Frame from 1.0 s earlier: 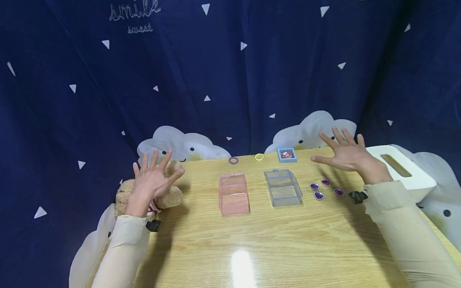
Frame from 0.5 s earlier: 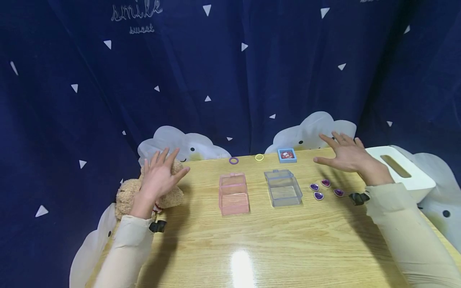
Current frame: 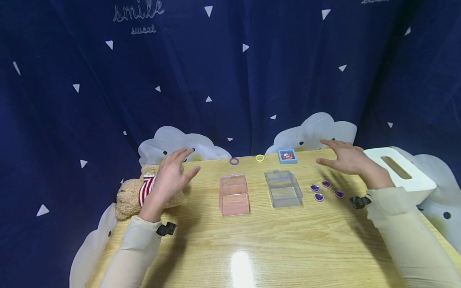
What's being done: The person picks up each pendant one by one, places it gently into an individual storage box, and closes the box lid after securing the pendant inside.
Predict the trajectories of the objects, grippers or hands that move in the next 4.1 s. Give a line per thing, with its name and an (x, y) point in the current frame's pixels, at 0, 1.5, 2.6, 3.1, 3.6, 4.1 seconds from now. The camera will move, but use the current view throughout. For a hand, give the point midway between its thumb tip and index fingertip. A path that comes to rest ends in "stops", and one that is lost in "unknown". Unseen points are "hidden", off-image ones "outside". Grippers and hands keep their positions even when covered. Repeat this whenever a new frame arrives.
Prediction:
left hand: (198, 159) (243, 183) (275, 193) stops
right hand: (321, 149) (314, 167) (315, 184) (313, 187) stops

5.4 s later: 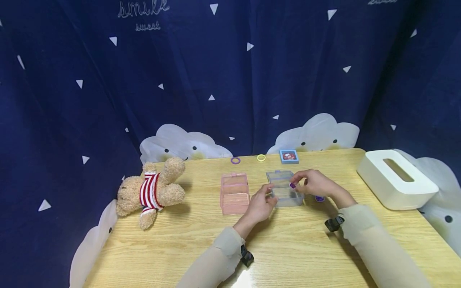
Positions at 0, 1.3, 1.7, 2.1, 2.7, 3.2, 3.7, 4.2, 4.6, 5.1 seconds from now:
purple teardrop pendant: (292, 186) (287, 194) stops
purple teardrop pendant: (319, 198) (319, 198) (319, 198) (319, 198) (319, 198) (318, 197) (320, 198) (318, 198) (315, 192) (307, 184)
right hand: (294, 186) (289, 193) (289, 192) (293, 187) (307, 184) (318, 197) (320, 200) (319, 198) (316, 192) (309, 185)

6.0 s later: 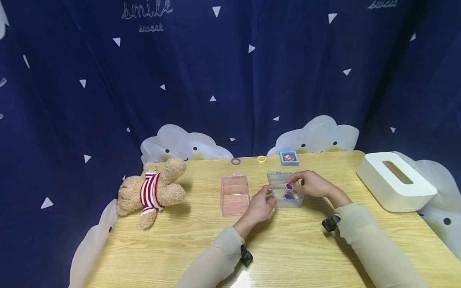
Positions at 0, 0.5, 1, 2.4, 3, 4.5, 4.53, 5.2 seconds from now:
purple teardrop pendant: (289, 186) (287, 190) (278, 194) stops
left hand: (278, 192) (278, 192) (278, 192) (262, 189) (242, 189) (229, 196) stops
right hand: (291, 188) (289, 192) (289, 193) (303, 179) (311, 176) (326, 186) stops

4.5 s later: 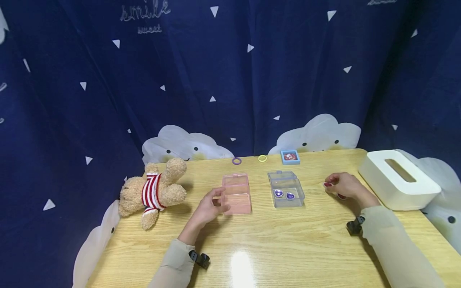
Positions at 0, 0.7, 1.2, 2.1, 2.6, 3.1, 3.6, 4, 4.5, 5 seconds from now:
magenta teardrop pendant: (328, 185) (327, 184) (325, 184) (308, 174) (290, 176) (274, 183) (257, 188) (247, 191) (241, 196) (239, 199)
right hand: (328, 186) (327, 186) (325, 186) (308, 176) (292, 178) (275, 185) (259, 190) (248, 193) (243, 198) (241, 200)

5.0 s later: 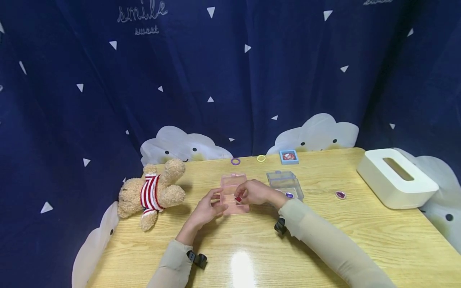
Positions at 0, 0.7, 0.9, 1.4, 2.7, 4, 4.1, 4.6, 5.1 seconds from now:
right hand: (240, 200) (240, 200) (240, 200) (244, 194) (287, 181) (332, 184) (334, 186) (339, 194) (335, 193)

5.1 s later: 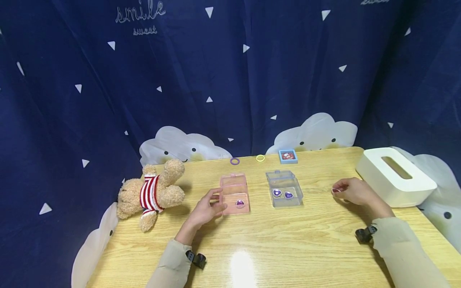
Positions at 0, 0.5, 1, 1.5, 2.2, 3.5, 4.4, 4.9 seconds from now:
magenta teardrop pendant: (336, 190) (325, 184) (312, 181) (297, 179) (269, 183) (237, 198) (234, 208) (234, 208)
right hand: (334, 192) (324, 185) (313, 182) (299, 181) (270, 184) (239, 200) (240, 199) (245, 187)

